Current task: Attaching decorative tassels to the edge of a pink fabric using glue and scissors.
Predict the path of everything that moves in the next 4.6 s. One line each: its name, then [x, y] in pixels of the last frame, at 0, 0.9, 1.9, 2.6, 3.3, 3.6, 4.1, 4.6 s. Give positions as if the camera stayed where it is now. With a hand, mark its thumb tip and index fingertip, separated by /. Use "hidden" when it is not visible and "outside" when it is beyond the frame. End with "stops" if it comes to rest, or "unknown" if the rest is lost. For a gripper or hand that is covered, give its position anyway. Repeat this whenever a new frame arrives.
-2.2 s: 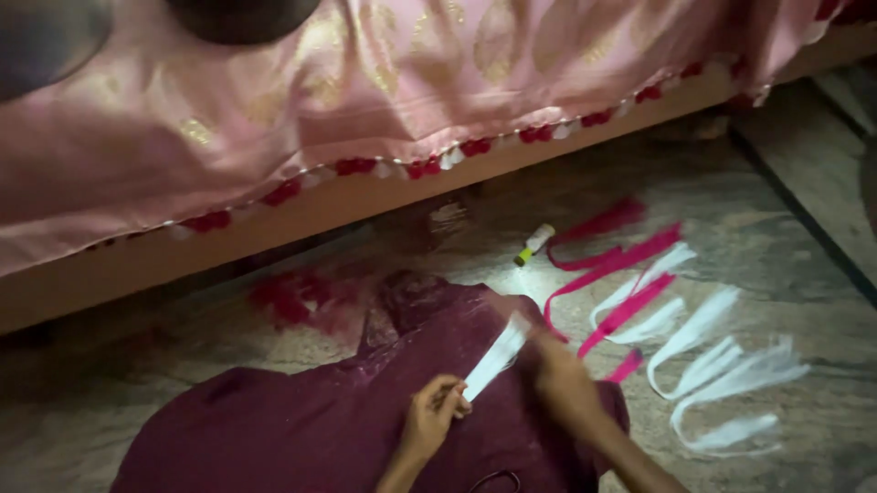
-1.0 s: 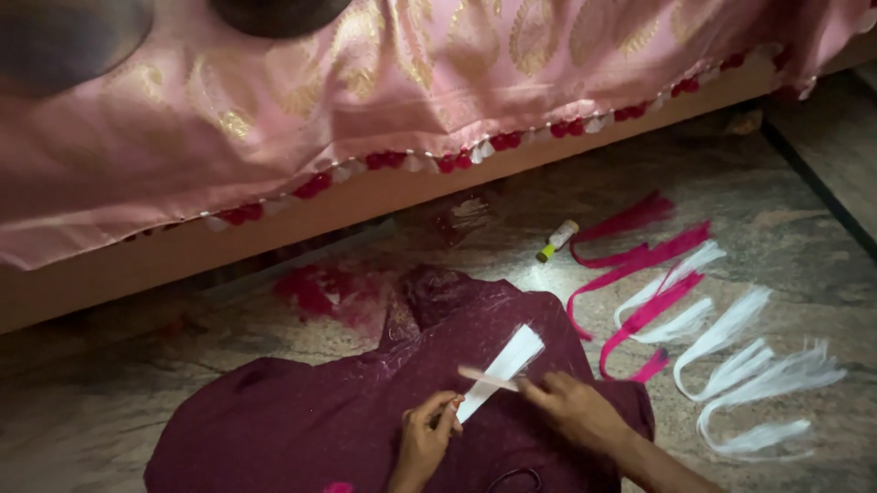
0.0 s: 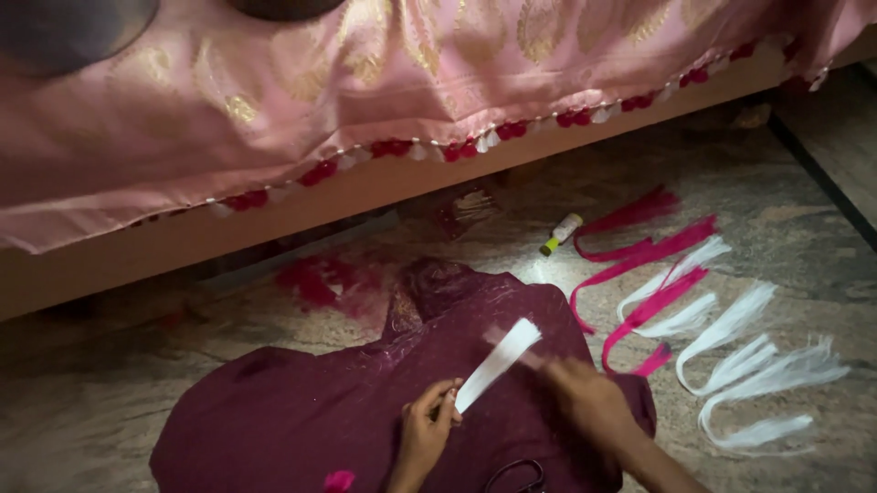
white thread bundle: [496, 364] [324, 359] [304, 351] [274, 328] [224, 328] [216, 333] [186, 330] [175, 333]
left hand: [453, 396]/[459, 384] [309, 330]/[318, 315] [232, 229]/[241, 234] [199, 248]/[214, 242] [171, 273]/[180, 271] [169, 272]/[179, 268] [167, 274]/[177, 272] [168, 264]/[184, 247]
right hand: [569, 377]/[557, 356] [325, 327]/[320, 310] [279, 308]/[278, 303] [243, 278]/[246, 276] [210, 283]/[207, 271] [200, 284]/[200, 277] [158, 270]/[167, 247] [124, 264]/[100, 238]

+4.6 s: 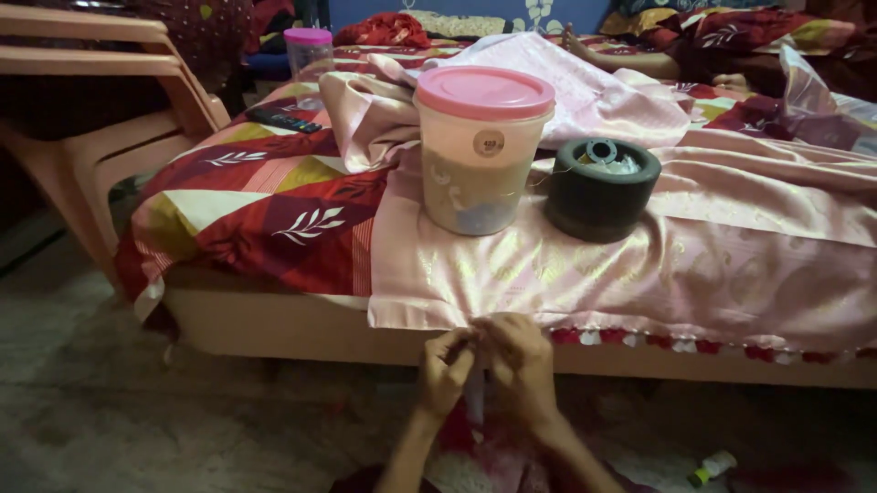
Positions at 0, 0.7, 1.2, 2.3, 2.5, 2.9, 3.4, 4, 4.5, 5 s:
white thread bundle: [476, 386] [478, 315] [485, 318] [493, 297] [495, 371] [460, 394] [461, 375] [461, 367] [473, 378] [474, 385]
cream tail comb: hidden hidden hidden hidden hidden hidden hidden hidden [548, 454] [543, 392]
left hand: [476, 343]/[482, 337] [472, 329]/[486, 322] [464, 327]/[491, 326] [473, 351]/[465, 343] [470, 354]/[462, 356] [462, 359]/[452, 363] [454, 366]/[445, 356] [464, 344]/[469, 352] stops
right hand: [484, 336]/[478, 319] [486, 292]/[477, 292] [524, 206]/[510, 204] [530, 198]/[515, 199] [530, 393]/[517, 400] [471, 450]/[456, 456] [465, 349]/[463, 370] [503, 414]/[507, 392] [576, 471]/[561, 453] [507, 404]/[495, 382]

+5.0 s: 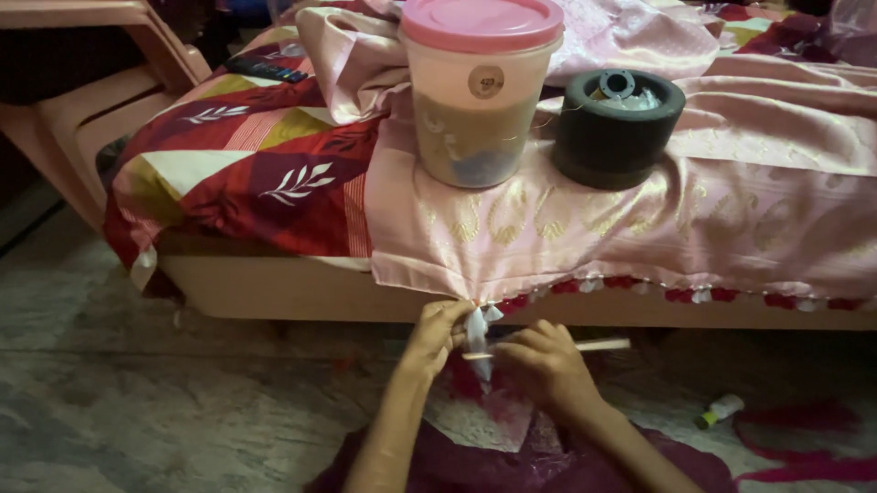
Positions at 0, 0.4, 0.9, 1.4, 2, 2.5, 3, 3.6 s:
cream tail comb: [548, 351] [572, 362] [564, 386] [515, 488] stops
left hand: [468, 302]/[476, 311] [476, 311]/[482, 322] [472, 313]/[484, 321] [469, 331]/[478, 329] [474, 315]/[480, 323] [476, 317]/[480, 313] [471, 312]/[473, 309] [470, 311]/[471, 306]
right hand: [511, 361]/[499, 340] [520, 326]/[519, 320] [509, 355]/[500, 356] [486, 339]/[481, 334] [477, 330]/[462, 337] [565, 251]/[554, 244] [652, 99]/[649, 102] outside

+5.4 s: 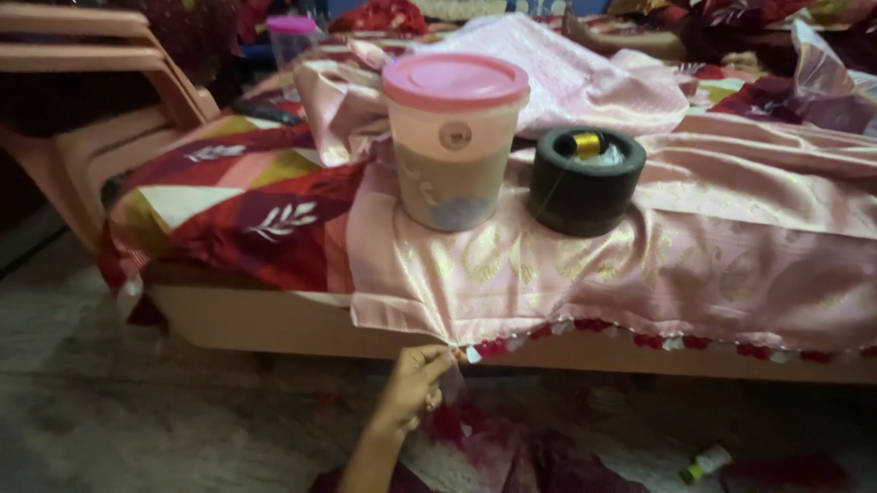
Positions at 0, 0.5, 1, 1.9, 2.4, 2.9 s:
white thread bundle: [451, 383] [439, 393] [437, 378] [442, 390] [442, 385] [433, 389]
black-handled scissors: hidden hidden [568, 434] [536, 387] hidden hidden
left hand: [450, 353]/[462, 360] [438, 350]/[448, 357] [437, 347]/[447, 351] [440, 350]/[450, 357] [444, 353]/[454, 359] [438, 356]/[446, 360]

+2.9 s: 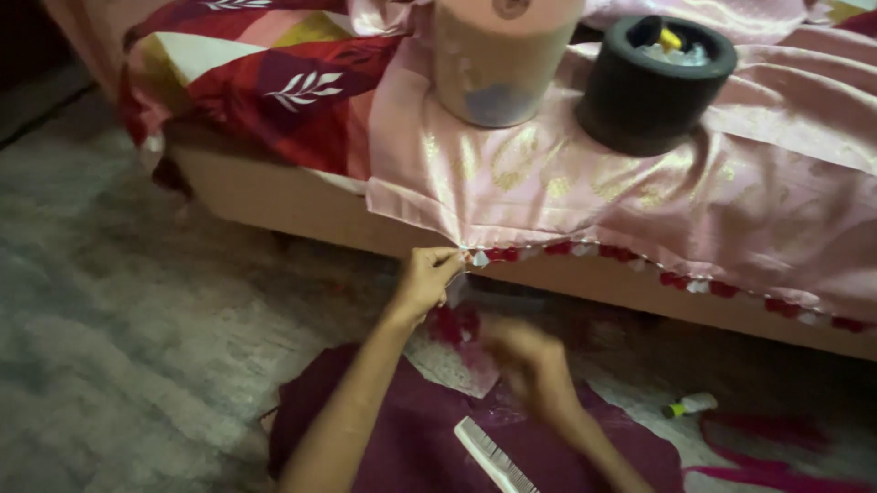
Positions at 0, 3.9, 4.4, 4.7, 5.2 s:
white thread bundle: [456, 288] [468, 285] [472, 289] [465, 289] [463, 270]
left hand: [466, 256]/[473, 262] [478, 251]/[482, 246] [477, 258]/[488, 262] [474, 257]/[477, 255] [470, 258]/[465, 250]

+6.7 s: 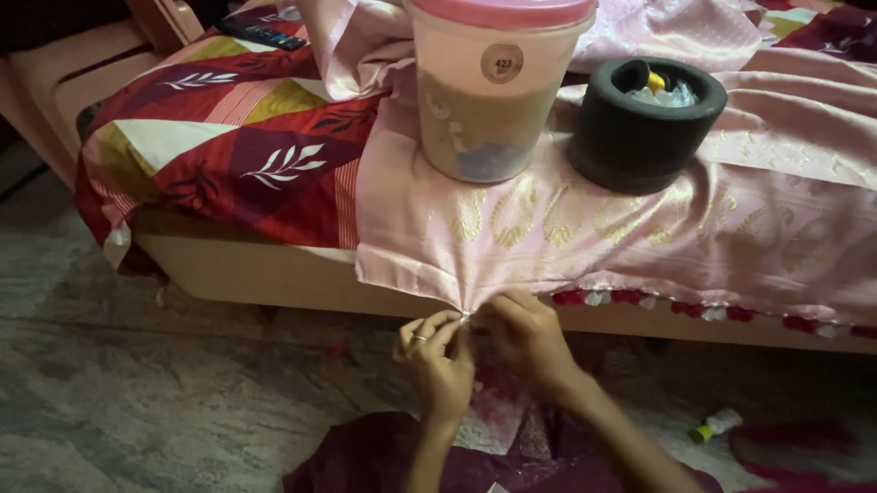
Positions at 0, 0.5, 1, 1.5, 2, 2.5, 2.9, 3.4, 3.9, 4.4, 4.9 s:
white thread bundle: [465, 336] [468, 336] [471, 337] [474, 337] [482, 338] [479, 346] [492, 347] stops
left hand: [467, 326]/[462, 319] [468, 328]/[468, 325] [467, 328]/[460, 323] [473, 325]/[478, 325] [480, 322]/[474, 322] [480, 320]/[474, 321] [482, 331]/[485, 316] [481, 316]/[485, 308] [487, 315]/[485, 309] [474, 302]/[471, 303] [489, 317]/[488, 311]
right hand: [477, 320]/[478, 309] [503, 341]/[494, 324] [446, 311]/[450, 301] [493, 331]/[487, 318] [501, 331]/[495, 318] [494, 313]/[485, 316] [497, 308]/[490, 313] [503, 322]/[500, 321] [499, 323]/[493, 313] [506, 326]/[504, 326] [510, 318]/[505, 315]

